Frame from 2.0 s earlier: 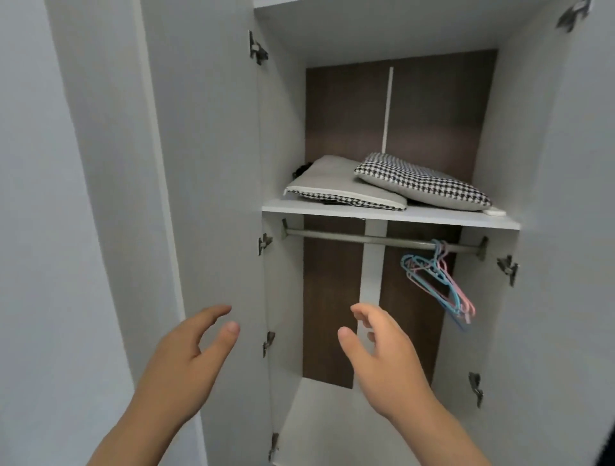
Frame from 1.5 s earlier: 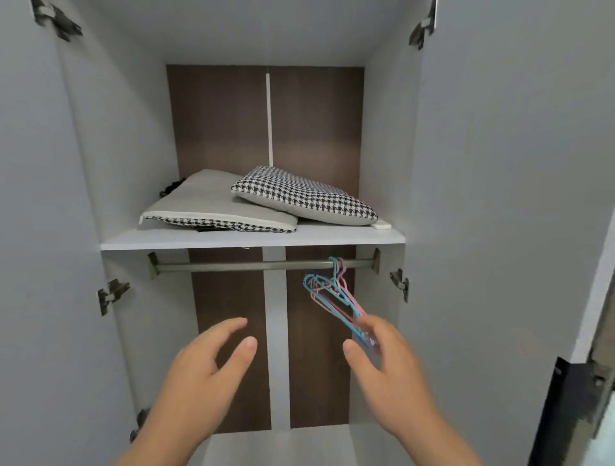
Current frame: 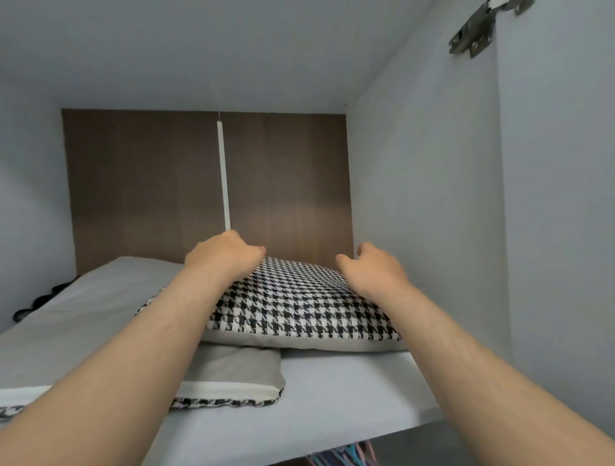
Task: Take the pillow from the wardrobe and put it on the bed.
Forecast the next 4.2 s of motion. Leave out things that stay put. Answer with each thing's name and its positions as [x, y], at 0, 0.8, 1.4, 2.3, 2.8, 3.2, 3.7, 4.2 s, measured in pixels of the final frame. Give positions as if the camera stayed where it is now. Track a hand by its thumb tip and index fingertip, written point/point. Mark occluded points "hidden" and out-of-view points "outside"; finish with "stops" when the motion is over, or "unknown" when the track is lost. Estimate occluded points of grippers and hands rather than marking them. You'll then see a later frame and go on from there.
black and white houndstooth pillow: [288, 302] [278, 297] [273, 259] hidden hidden hidden hidden hidden
left hand: [261, 247]/[239, 249] [244, 271]/[218, 277] [224, 232]/[202, 246] unknown
right hand: [342, 255]/[359, 252] [331, 282]/[348, 298] [345, 247]/[370, 264] unknown

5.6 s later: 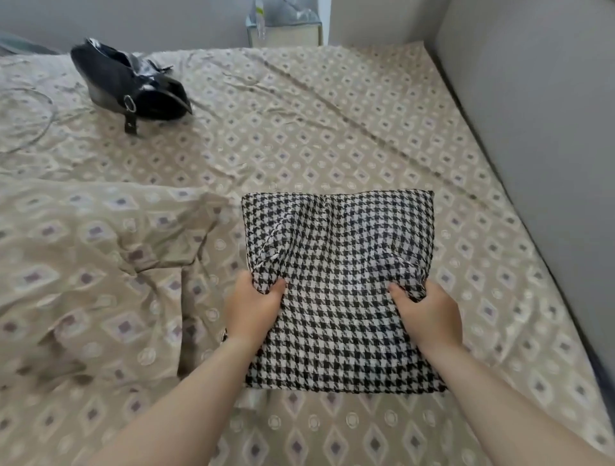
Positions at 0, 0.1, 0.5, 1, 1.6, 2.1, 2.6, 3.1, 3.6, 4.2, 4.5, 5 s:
left hand: [287, 278]/[259, 272] [288, 280]/[265, 275] [292, 284]/[262, 282] [276, 291]/[250, 275] unknown
right hand: [390, 284]/[408, 298] [384, 284]/[401, 297] [379, 292]/[403, 300] [365, 290]/[396, 274] unknown

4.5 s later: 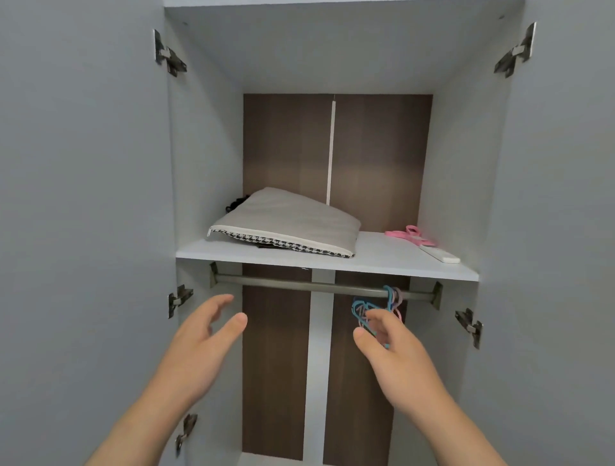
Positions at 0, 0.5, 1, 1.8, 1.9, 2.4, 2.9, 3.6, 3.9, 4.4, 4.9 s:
grey pillow with houndstooth underside: [288, 223] [288, 223] [288, 223] [294, 225] [295, 225] [294, 210] [298, 198] [338, 282] [345, 325] outside hidden
left hand: [242, 315]/[237, 291] [256, 231]/[253, 219] [268, 184]/[261, 177] [279, 207]/[252, 212] [277, 209]/[251, 210] [268, 189]/[255, 197] [267, 171]/[251, 182] [287, 250]/[257, 264] [286, 278]/[255, 292] [334, 388]/[285, 386] unknown
right hand: [356, 329]/[361, 307] [329, 237]/[335, 228] [310, 194]/[319, 190] [323, 213]/[340, 228] [324, 215]/[343, 225] [327, 193]/[343, 201] [339, 177]/[359, 183] [407, 265]/[440, 281] [436, 311]/[482, 334] unknown

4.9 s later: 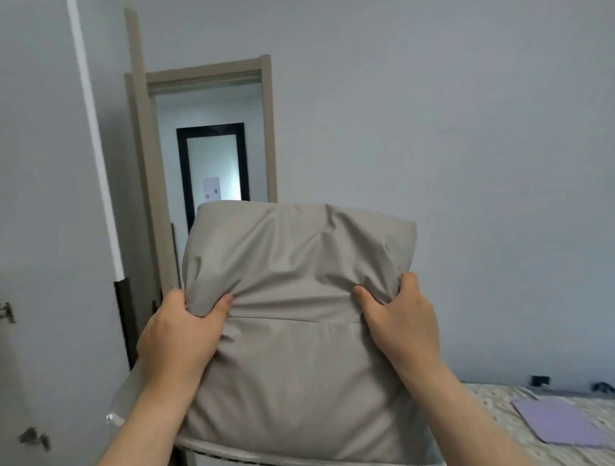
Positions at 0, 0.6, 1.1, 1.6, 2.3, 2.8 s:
grey pillow with houndstooth underside: [293, 331] outside hidden hidden hidden hidden
left hand: [229, 292]/[196, 313] outside outside unknown
right hand: [359, 283]/[390, 288] outside unknown

